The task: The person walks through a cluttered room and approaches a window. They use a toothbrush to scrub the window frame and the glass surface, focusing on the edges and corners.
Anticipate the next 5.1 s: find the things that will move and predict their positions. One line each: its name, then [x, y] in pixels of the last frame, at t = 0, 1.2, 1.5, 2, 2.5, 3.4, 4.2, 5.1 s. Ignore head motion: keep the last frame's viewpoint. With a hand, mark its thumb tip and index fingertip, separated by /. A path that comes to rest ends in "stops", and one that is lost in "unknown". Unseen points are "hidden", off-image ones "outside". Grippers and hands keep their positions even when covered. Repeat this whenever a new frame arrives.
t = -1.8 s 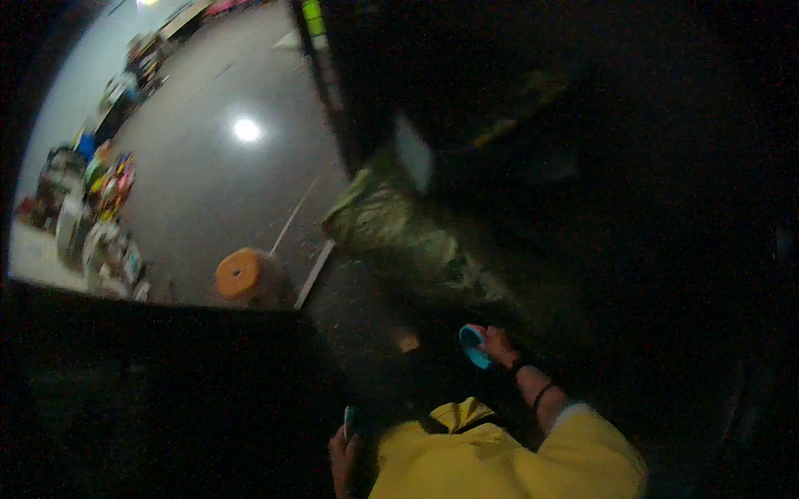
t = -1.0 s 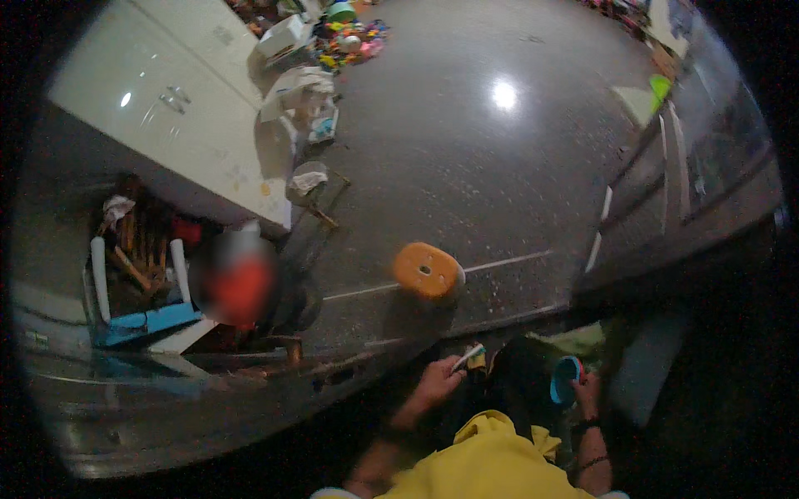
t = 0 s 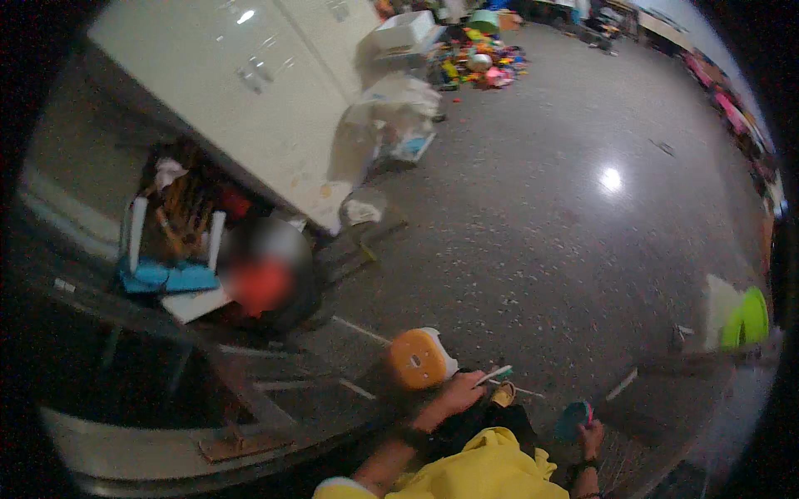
white toothbrush with green bristles: [493, 375] [529, 212] [584, 195] [616, 144] [643, 135] [714, 150] [717, 160] [724, 166]
small blue plastic bowl: [574, 420] [601, 342] [632, 312] [674, 288] [697, 293] [717, 297] [737, 239] hidden
left hand: [485, 388]/[483, 381] [529, 222]/[526, 223] [580, 200]/[577, 201] [614, 147]/[611, 149] [641, 136]/[640, 138] [715, 152]/[714, 154] [716, 158]/[714, 160] [721, 164]/[720, 165]
right hand: [580, 426]/[587, 429] [600, 347]/[609, 354] [636, 315]/[645, 322] [679, 295]/[683, 302] [698, 303]/[696, 308] [719, 303]/[715, 306] [738, 237]/[739, 237] [746, 273]/[746, 277]

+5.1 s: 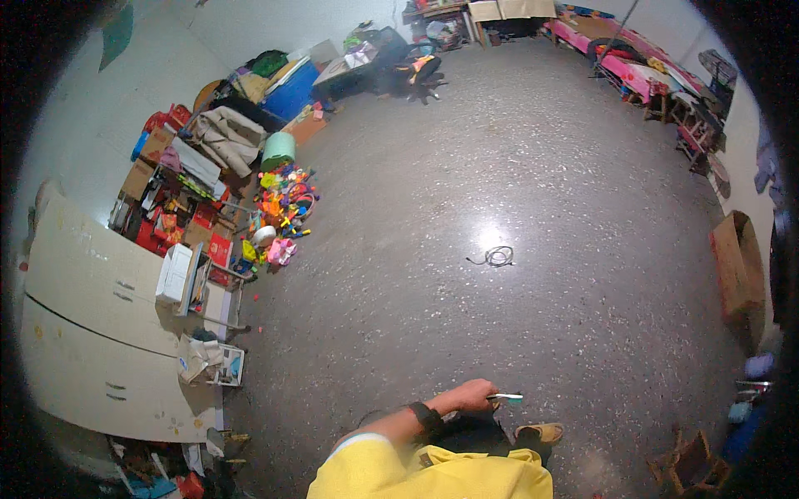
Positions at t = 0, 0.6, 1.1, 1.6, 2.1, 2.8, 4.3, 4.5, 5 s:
white toothbrush with green bristles: [504, 397] [602, 416] [675, 385] hidden hidden hidden hidden hidden hidden
left hand: [488, 406]/[491, 401] [594, 422]/[591, 416] [670, 389]/[665, 384] [695, 402]/[694, 403] [701, 474]/[701, 469] unknown
right hand: [584, 484]/[584, 488] outside outside [590, 497]/[585, 498] outside outside outside unknown

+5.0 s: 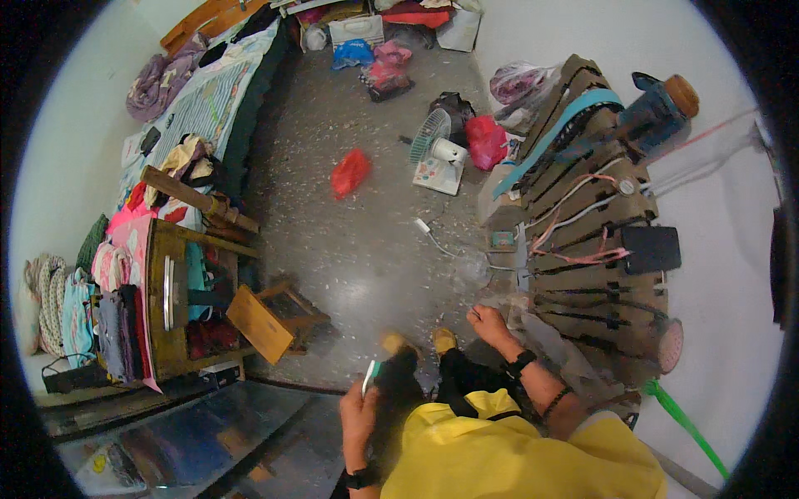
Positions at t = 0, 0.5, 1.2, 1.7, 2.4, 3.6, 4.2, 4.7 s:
white toothbrush with green bristles: [370, 377] [294, 281] [228, 162] [246, 93] [223, 71] [243, 29] [233, 23] [227, 23]
thin brown-handled brush: hidden hidden hidden [270, 109] [245, 82] [268, 31] [234, 22] hidden
left hand: [374, 390]/[372, 393] [296, 289]/[300, 294] [236, 166]/[240, 167] [253, 96]/[255, 97] [229, 70]/[230, 71] [248, 28]/[251, 28] [236, 21]/[239, 21] [231, 19]/[238, 20]
right hand: [470, 314]/[475, 315] [410, 271]/[415, 271] [324, 160]/[331, 163] [273, 108]/[281, 115] [242, 82]/[246, 86] [266, 32]/[268, 35] [249, 23]/[251, 27] [238, 23]/[237, 27]

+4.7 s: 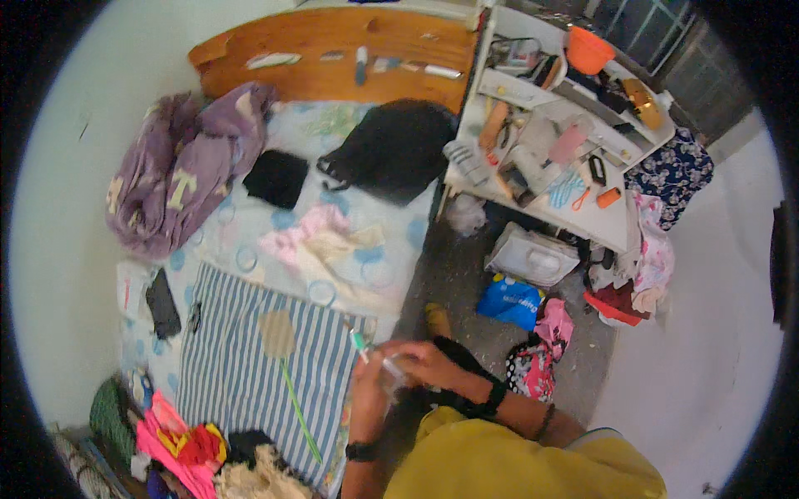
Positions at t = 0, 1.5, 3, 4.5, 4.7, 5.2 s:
white toothbrush with green bristles: [361, 347] [396, 238] [256, 157] hidden hidden [351, 15]
thin brown-handled brush: hidden [392, 226] [269, 158] hidden hidden [360, 17]
left hand: [378, 351]/[396, 350] [416, 247]/[426, 252] [270, 159]/[276, 168] [329, 33]/[333, 41] [342, 20]/[345, 27] [362, 20]/[362, 25]
right hand: [396, 361]/[387, 359] [422, 271]/[425, 272] [374, 150]/[380, 157] [423, 14]/[427, 16] [421, 18]/[424, 20] [428, 25]/[431, 26]

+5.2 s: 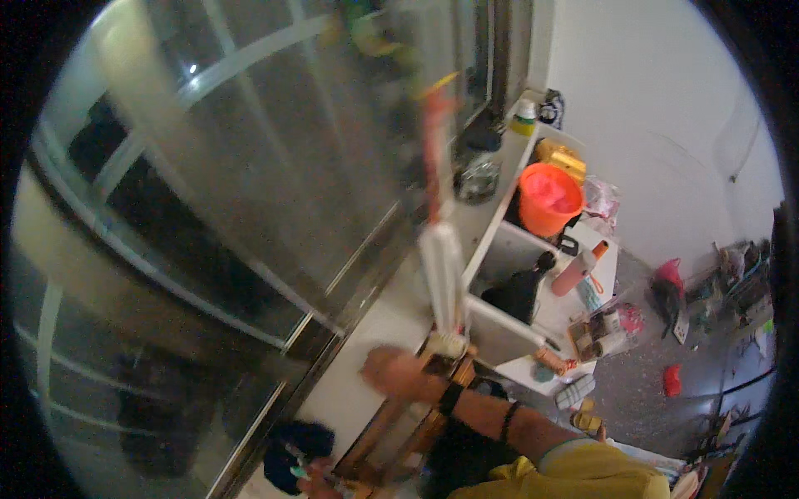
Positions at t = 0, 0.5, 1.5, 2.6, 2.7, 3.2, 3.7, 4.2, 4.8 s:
white toothbrush with green bristles: [301, 474] [324, 464] [305, 453] [299, 459] [299, 460] [313, 465] stops
thin brown-handled brush: [306, 462] [325, 447] hidden hidden hidden [317, 451] stops
left hand: [320, 463]/[322, 460] [345, 467]/[345, 468] [321, 445]/[331, 451] [317, 442]/[326, 448] [316, 448]/[326, 453] [322, 459]/[332, 465] [325, 458]/[337, 464] stops
right hand: [372, 378]/[372, 372] [374, 372]/[385, 368] [366, 288]/[372, 298] [375, 262]/[382, 254] [372, 286]/[375, 280] [398, 307]/[398, 295] [411, 288]/[417, 270] [399, 280]/[408, 258] [406, 261]/[420, 244]

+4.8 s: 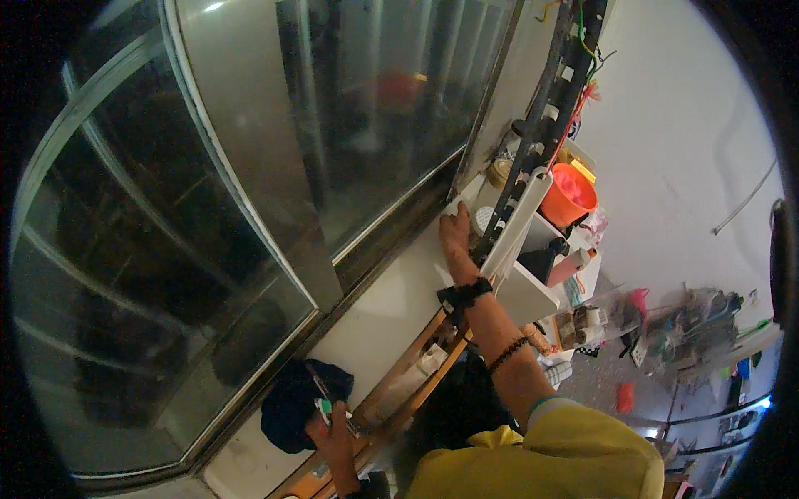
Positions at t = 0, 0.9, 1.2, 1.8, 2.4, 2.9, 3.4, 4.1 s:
left hand: [340, 403]/[341, 416] [342, 410]/[334, 405] [329, 409]/[320, 401] [326, 390]/[316, 380] [318, 377]/[306, 369] [313, 371]/[298, 365] [311, 364]/[294, 362] [313, 371]/[298, 365]
right hand: [445, 212]/[458, 201] [454, 182]/[461, 176] [453, 172]/[463, 167] [425, 191]/[435, 186] [426, 189]/[437, 186] [425, 184]/[435, 180] [427, 185]/[435, 183] [412, 182]/[420, 180]

